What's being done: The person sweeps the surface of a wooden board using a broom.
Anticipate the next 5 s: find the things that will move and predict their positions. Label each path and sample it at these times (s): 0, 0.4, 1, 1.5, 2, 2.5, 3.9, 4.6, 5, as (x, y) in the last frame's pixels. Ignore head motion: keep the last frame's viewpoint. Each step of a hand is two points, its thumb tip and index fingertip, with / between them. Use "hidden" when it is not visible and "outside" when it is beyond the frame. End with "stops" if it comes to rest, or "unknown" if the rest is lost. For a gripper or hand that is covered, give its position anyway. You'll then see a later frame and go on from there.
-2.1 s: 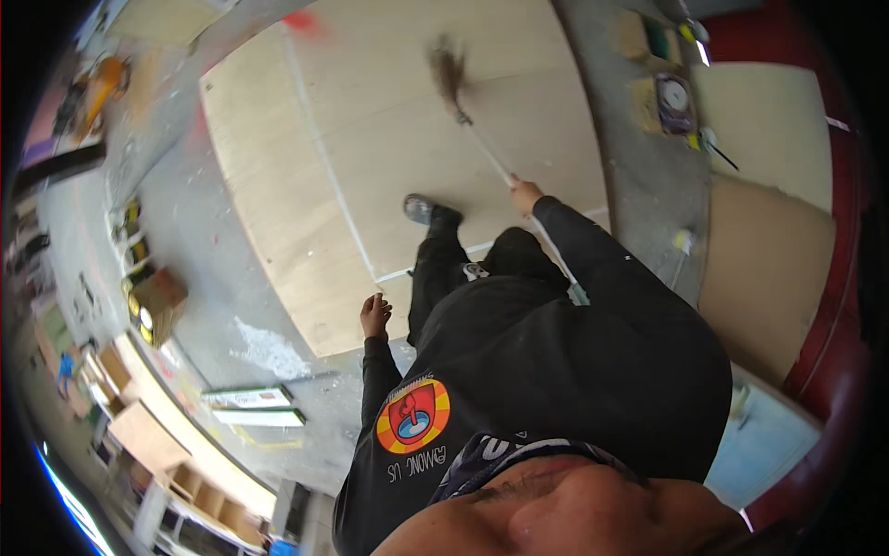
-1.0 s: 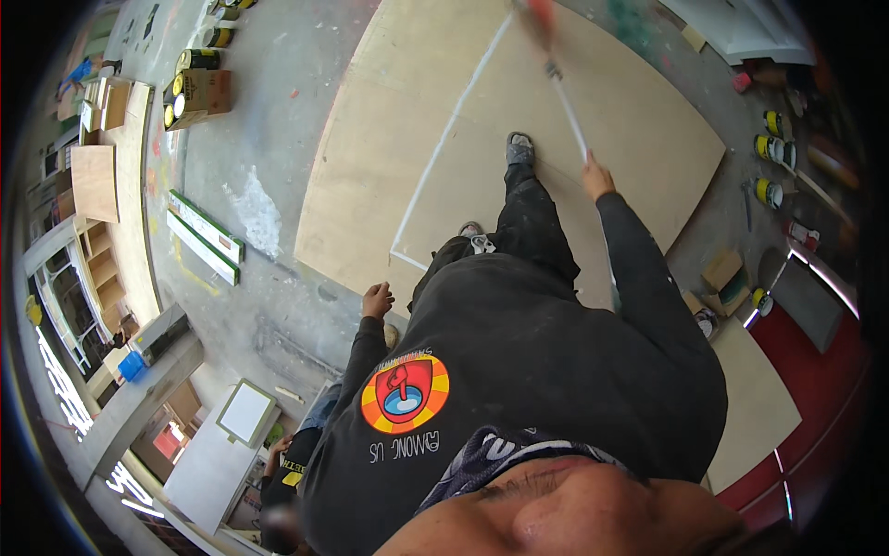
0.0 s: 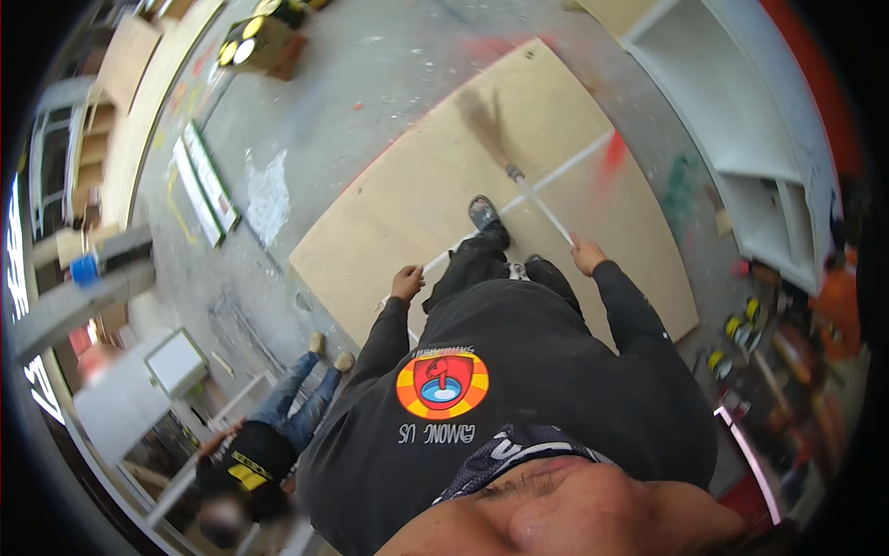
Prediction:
straw broom with silver handle and green grip: (542, 206) (568, 152) (514, 63) (371, 76) (302, 107) (248, 125) (185, 271) (195, 282) (206, 303)
left hand: (421, 266)/(423, 269) (410, 244)/(414, 248) (420, 212)/(424, 214) (384, 182)/(392, 184) (399, 195)/(403, 192) (342, 167)/(343, 170) (287, 183)/(289, 185) (272, 195)/(273, 204) (247, 200)/(251, 197)
right hand: (573, 246)/(572, 232) (618, 199)/(616, 186) (576, 85)/(569, 71) (419, 43)/(412, 39) (316, 65)/(318, 63) (259, 87)/(262, 87) (183, 251)/(187, 249) (199, 251)/(198, 246) (213, 290)/(213, 287)

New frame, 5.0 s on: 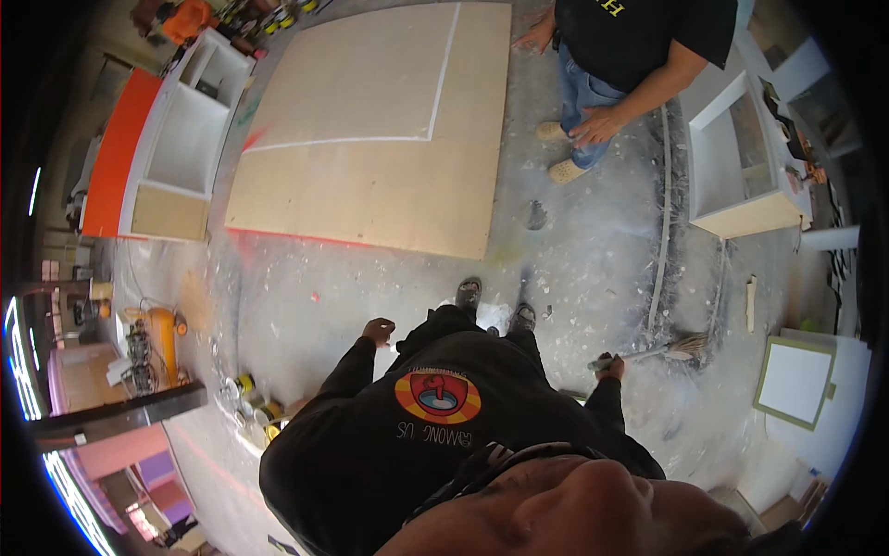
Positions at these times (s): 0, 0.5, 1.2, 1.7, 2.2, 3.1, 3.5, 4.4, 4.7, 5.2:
straw broom with silver handle and green grip: (643, 353) (630, 345) (644, 338) (650, 330) (647, 335) (651, 341) (652, 340) (644, 343) (634, 333) (558, 313)
left hand: (396, 328)/(395, 326) (413, 352)/(411, 351) (424, 361)/(422, 360) (419, 358)/(418, 359) (420, 363)/(420, 363) (422, 357)/(419, 356) (423, 354)/(422, 354) (425, 349)/(424, 348) (429, 338)/(428, 338) (497, 312)/(495, 296)
right hand: (617, 353)/(612, 355) (583, 339)/(581, 340) (602, 323)/(596, 322) (619, 309)/(609, 311) (596, 319)/(596, 322) (617, 327)/(606, 328) (613, 328)/(603, 329) (591, 330)/(594, 328) (574, 312)/(573, 313) (485, 306)/(488, 279)

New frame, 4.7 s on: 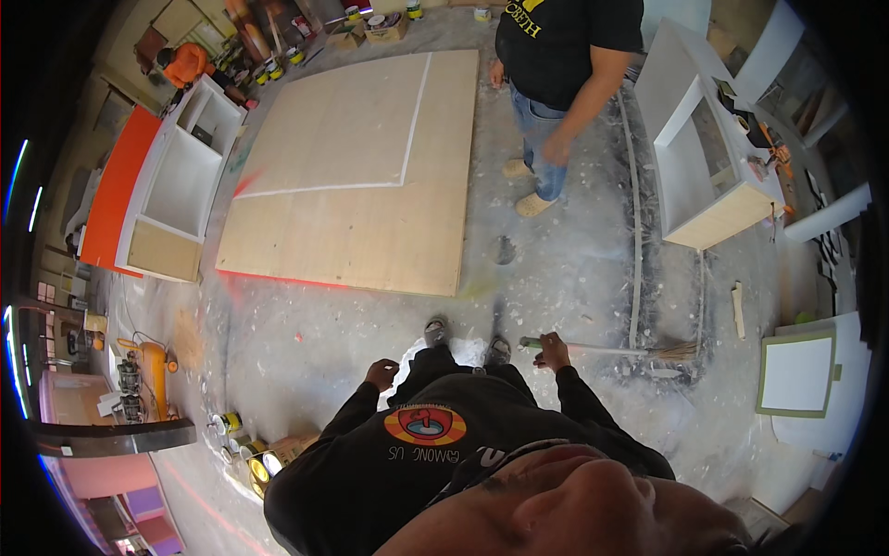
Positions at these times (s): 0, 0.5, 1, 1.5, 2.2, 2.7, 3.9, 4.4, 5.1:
straw broom with silver handle and green grip: (608, 350) (502, 325) (305, 316) (394, 301) (414, 333) (454, 300) (479, 298) (511, 274) (458, 286)
left hand: (399, 368)/(399, 368) (455, 334)/(453, 320) (415, 325)/(412, 317) (384, 327)/(372, 333) (401, 332)/(390, 315) (370, 349)/(351, 346) (190, 391)/(186, 384) (388, 417)/(388, 419) (380, 416)/(383, 417)
right hand: (543, 336)/(543, 338) (430, 321)/(433, 297) (252, 363)/(239, 316) (382, 258)/(395, 210) (433, 354)/(441, 345) (467, 319)/(476, 321) (500, 314)/(502, 315) (516, 289)/(514, 282) (479, 302)/(478, 296)

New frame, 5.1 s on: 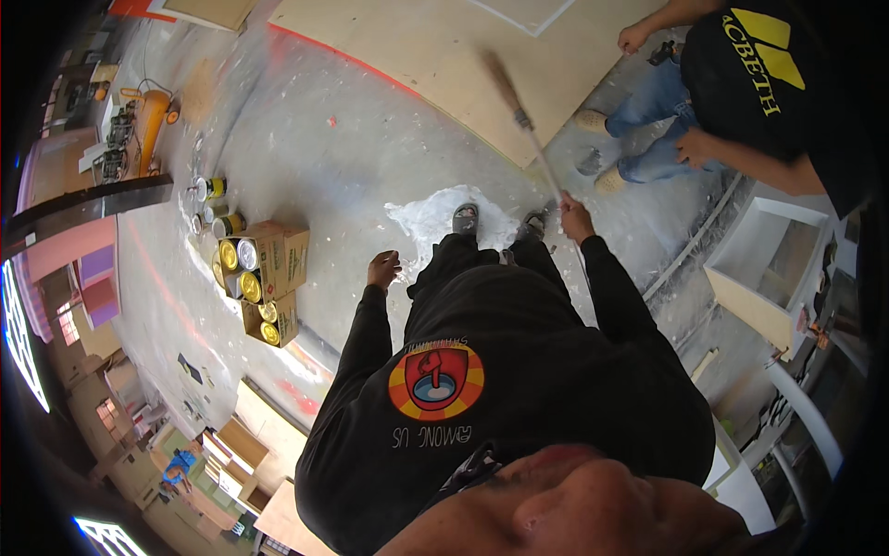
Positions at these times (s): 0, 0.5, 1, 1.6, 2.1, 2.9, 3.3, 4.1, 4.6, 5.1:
straw broom with silver handle and green grip: (549, 174) (481, 199) (531, 153) (593, 144) (468, 189) (577, 157) (507, 170) (515, 141) (499, 143) (519, 142)
left hand: (396, 253)/(396, 254) (391, 271)/(392, 272) (394, 273)/(396, 275) (394, 270)/(395, 271) (392, 266)/(394, 268) (396, 255)/(397, 257) (401, 248)/(402, 249) (387, 271)/(390, 273) (386, 261)/(387, 262) (392, 267)/(393, 268)
right hand: (560, 203)/(560, 195) (506, 209)/(501, 201) (538, 181)/(536, 176) (592, 177)/(595, 165) (498, 213)/(494, 194) (581, 196)/(584, 181) (527, 201)/(528, 186) (526, 175)/(526, 160) (515, 178)/(515, 165) (535, 172)/(535, 157)

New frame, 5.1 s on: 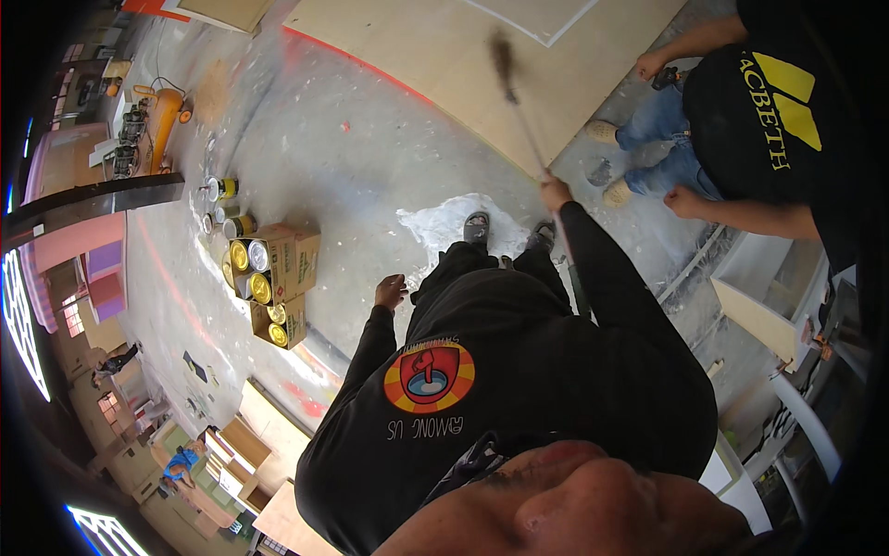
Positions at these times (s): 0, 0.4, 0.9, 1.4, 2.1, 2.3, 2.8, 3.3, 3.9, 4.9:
straw broom with silver handle and green grip: (536, 153) (443, 171) (602, 140) (460, 137) (576, 113) (483, 115) (427, 102) (552, 91) (395, 96) (428, 86)
left hand: (406, 271)/(406, 272) (392, 274)/(394, 277) (376, 260)/(378, 263) (377, 204)/(377, 207) (335, 193)/(337, 198) (329, 167)/(331, 172) (323, 195)/(326, 199) (335, 213)/(338, 217) (331, 221)/(333, 225) (332, 189)/(334, 194)
right hand: (551, 184)/(551, 168) (464, 189)/(459, 171) (591, 156)/(592, 152) (484, 161)/(480, 148) (564, 129)/(571, 124) (487, 147)/(491, 134) (440, 125)/(441, 112) (542, 102)/(553, 99) (407, 113)/(407, 102) (437, 107)/(442, 100)

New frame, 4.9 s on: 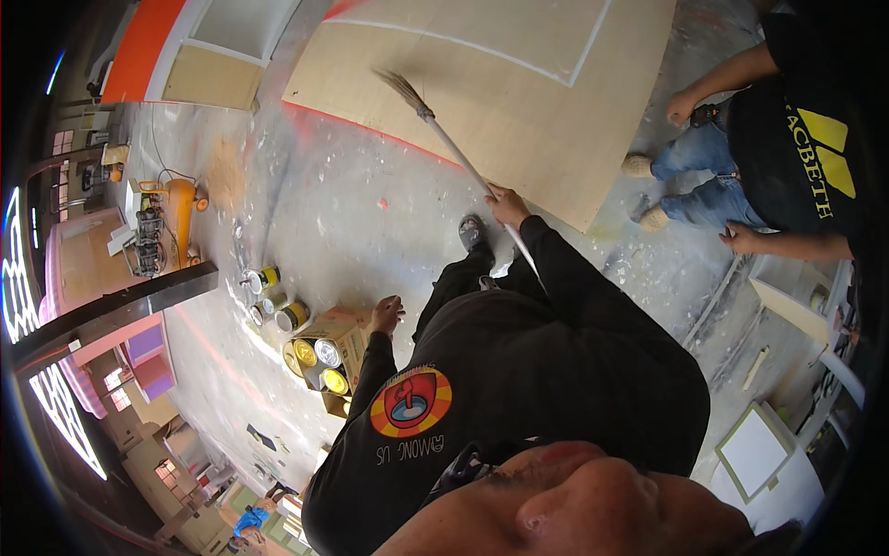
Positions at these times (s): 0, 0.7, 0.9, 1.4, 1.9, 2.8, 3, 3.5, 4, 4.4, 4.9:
straw broom with silver handle and green grip: (474, 174) (524, 206) (519, 190) (520, 95) (367, 130) (536, 107) (492, 115) (524, 73) (608, 15) (554, 7) (502, 16)
left hand: (398, 297)/(399, 298) (524, 249)/(531, 226) (549, 265)/(571, 242) (529, 150)/(529, 144) (411, 162)/(409, 156) (523, 173)/(530, 169) (498, 180)/(498, 174) (533, 132)/(532, 128) (594, 64)/(588, 54) (540, 67)/(538, 61) (493, 58)/(504, 56)
right hand: (489, 198)/(490, 186) (577, 300)/(575, 290) (574, 301)/(570, 288) (514, 193)/(528, 176) (443, 175)/(441, 165) (501, 224)/(516, 214) (506, 228)/(508, 217) (550, 141)/(549, 142) (552, 36)/(582, 46) (524, 46)/(539, 49) (362, 54)/(384, 45)

